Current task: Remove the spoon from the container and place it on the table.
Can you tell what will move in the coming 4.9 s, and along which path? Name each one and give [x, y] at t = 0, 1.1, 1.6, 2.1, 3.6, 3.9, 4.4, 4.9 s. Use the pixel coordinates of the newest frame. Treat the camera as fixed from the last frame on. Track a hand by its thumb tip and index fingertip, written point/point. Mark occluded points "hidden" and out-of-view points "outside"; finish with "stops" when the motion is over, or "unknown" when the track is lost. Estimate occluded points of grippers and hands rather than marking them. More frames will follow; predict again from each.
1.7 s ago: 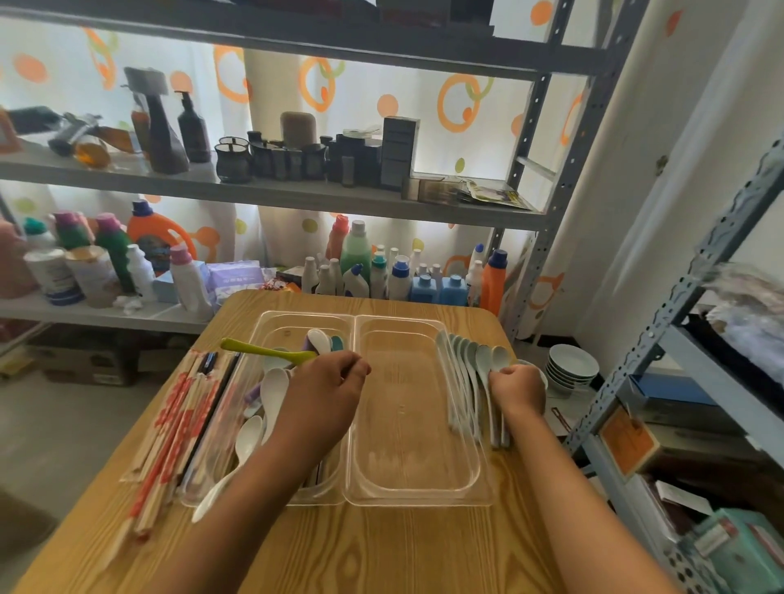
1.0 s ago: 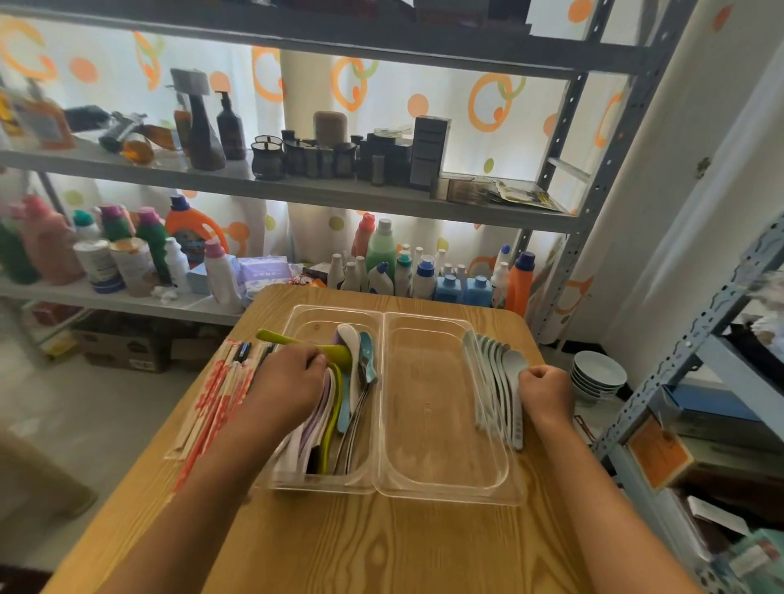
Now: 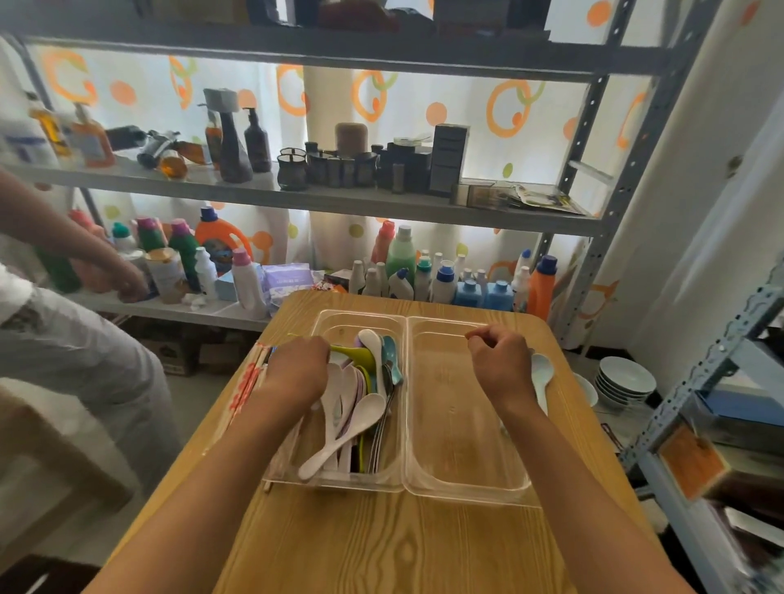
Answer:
pale blue plastic spoon: hidden [344, 353] [382, 325] [476, 342] [543, 396] stops
left hand: [318, 377]/[326, 361] [341, 344]/[341, 335] [359, 312]/[365, 302] [431, 429]/[464, 403] [366, 345]/[374, 338] [319, 339]/[328, 337] [331, 374]/[343, 343] [337, 328]/[343, 324]
right hand: [475, 335]/[466, 331] [459, 338]/[450, 337] [431, 329]/[421, 332] [470, 331]/[466, 338] [550, 378]/[546, 378] [552, 360]/[546, 360] [455, 327]/[444, 326] [431, 333]/[421, 330]

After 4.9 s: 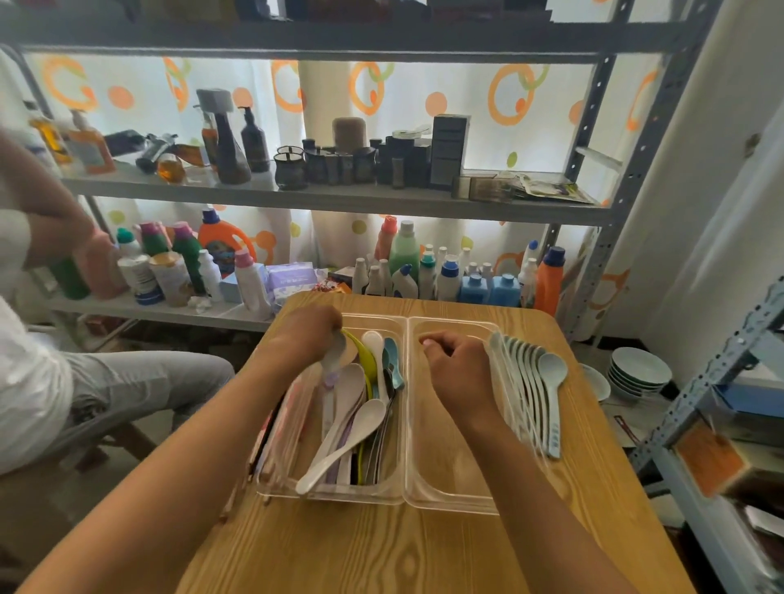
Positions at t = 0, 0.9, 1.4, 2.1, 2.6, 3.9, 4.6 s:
pale blue plastic spoon: [331, 374] [404, 314] [590, 402] [562, 397] stops
left hand: [335, 332]/[342, 328] [400, 253]/[395, 253] [417, 334]/[424, 331] [409, 343]/[421, 341] [379, 359]/[387, 359] [334, 372]/[349, 364] [340, 367]/[353, 366]
right hand: [429, 336]/[419, 334] [394, 316]/[400, 292] [587, 378]/[579, 378] [556, 379]/[551, 387] [562, 383]/[561, 383] [441, 339]/[436, 338] [437, 343]/[434, 340]

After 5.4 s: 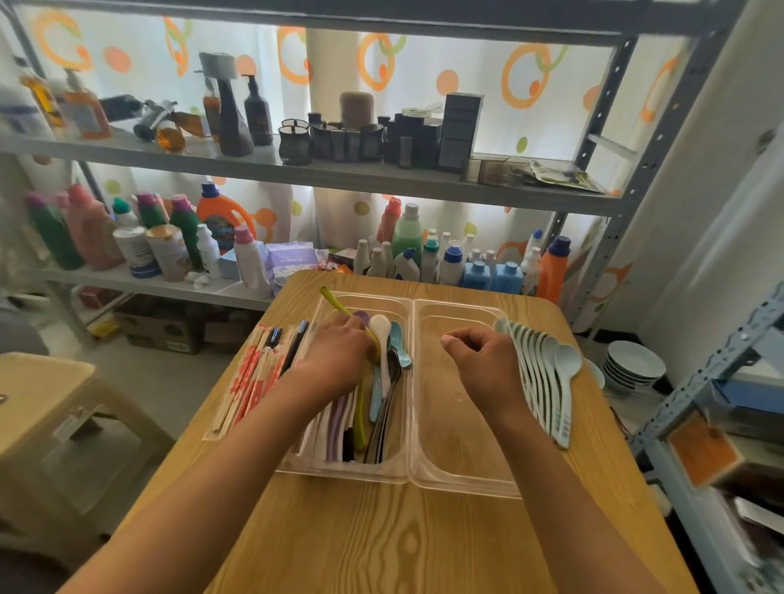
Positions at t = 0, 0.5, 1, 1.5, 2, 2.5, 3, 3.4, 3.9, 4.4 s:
white plastic spoon: [330, 413] [311, 412] [325, 390] [357, 348] [492, 391] [567, 474] [548, 523] [540, 515] stops
white plastic spoon: hidden hidden hidden [329, 395] [329, 395] [329, 395] [329, 395] [323, 393] [327, 363] [427, 394]
left hand: [365, 354]/[381, 348] [339, 360]/[348, 353] [345, 334]/[357, 334] [342, 279]/[359, 270] [486, 329]/[498, 320] [492, 347]/[504, 339] [384, 319]/[395, 319] [329, 340]/[339, 330] [329, 309]/[337, 313] [422, 326]/[427, 330]
right hand: [446, 334]/[442, 333] [446, 334]/[440, 331] [432, 341]/[425, 337] [370, 338]/[371, 333] [478, 409]/[477, 382] [549, 473]/[546, 465] [553, 473]/[542, 459] [584, 442]/[564, 424] [510, 417]/[493, 402] [416, 402]/[423, 365]

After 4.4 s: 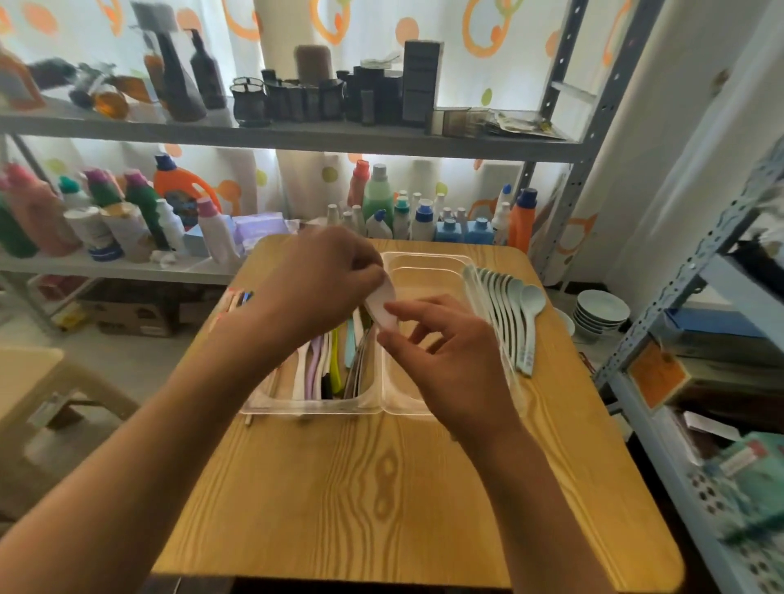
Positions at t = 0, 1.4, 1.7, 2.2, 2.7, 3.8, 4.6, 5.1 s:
white plastic spoon: [385, 311] [521, 437] [516, 428] stops
white plastic spoon: [301, 367] [301, 367] [301, 367] [301, 367] [302, 348] [393, 310] [548, 398] [528, 440]
left hand: [384, 260]/[390, 265] [448, 290]/[453, 295] [439, 287]/[442, 292] [324, 277]/[333, 283] [296, 296]/[298, 290] [387, 262]/[389, 265] [471, 291]/[472, 295] [424, 288]/[429, 295]
right hand: [381, 329]/[387, 296] [515, 391]/[505, 387] [548, 374]/[535, 368] [437, 321]/[424, 314] [382, 320]/[370, 311] [388, 335]/[386, 314] [550, 404]/[540, 405] [514, 396]/[510, 394]

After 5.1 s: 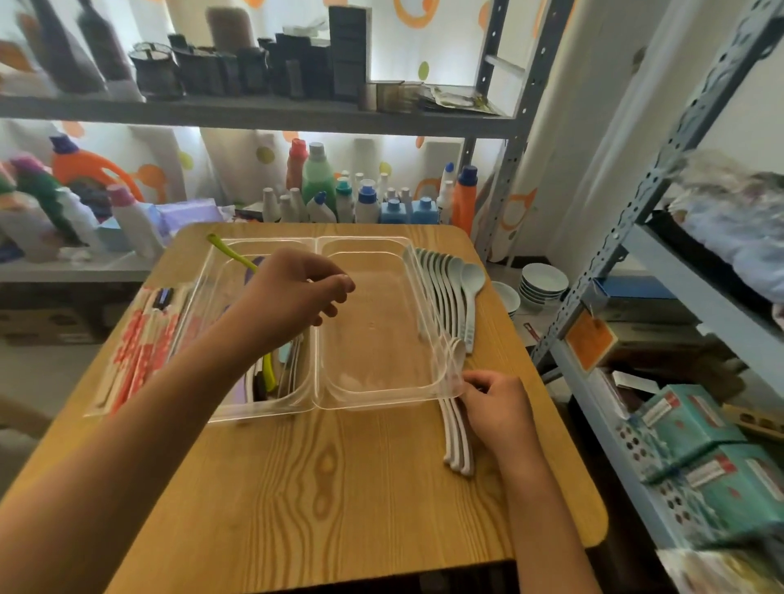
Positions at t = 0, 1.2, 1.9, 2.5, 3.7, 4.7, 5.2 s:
purple plastic spoon: [239, 389] [239, 347] [239, 320] [295, 295] [469, 420] [468, 412] [468, 412]
left hand: [348, 274]/[355, 280] [240, 300]/[242, 281] [199, 246]/[215, 237] [280, 245]/[296, 234] [369, 244]/[375, 244] [288, 246]/[295, 246] [229, 307]/[239, 282]
right hand: [452, 376]/[447, 374] [310, 306]/[303, 298] [288, 310]/[280, 303] [291, 311]/[288, 295] [455, 379]/[454, 394] [438, 312]/[421, 306] [307, 299]/[291, 292]

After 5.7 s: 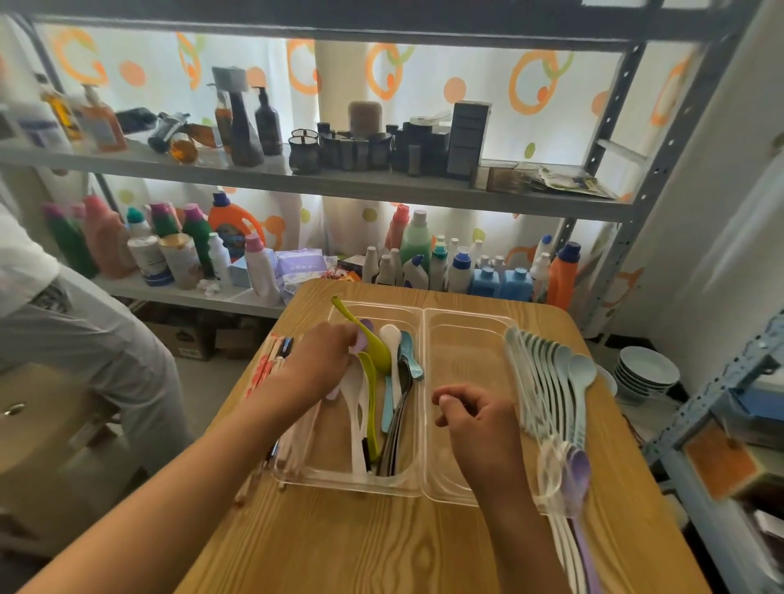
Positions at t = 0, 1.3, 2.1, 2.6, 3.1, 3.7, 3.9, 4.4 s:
pale pinkish-white plastic spoon: [353, 408] [618, 434] [584, 537] [581, 519] stops
white spoon with black handle tip: [364, 431] [364, 431] [364, 431] [364, 431] [364, 431] [360, 421] [361, 418] [381, 387]
left hand: [349, 355]/[359, 352] [609, 396]/[613, 366] [541, 395]/[553, 384] [518, 387]/[530, 378] [383, 359]/[397, 355] [363, 350]/[364, 343] [360, 352]/[366, 353] [369, 308]/[382, 303]
right hand: [446, 397]/[433, 391] [613, 455]/[612, 433] [577, 493]/[567, 493] [610, 477]/[598, 471] [474, 399]/[467, 393] [426, 395]/[419, 386] [428, 396]/[420, 389] [403, 388]/[397, 382]

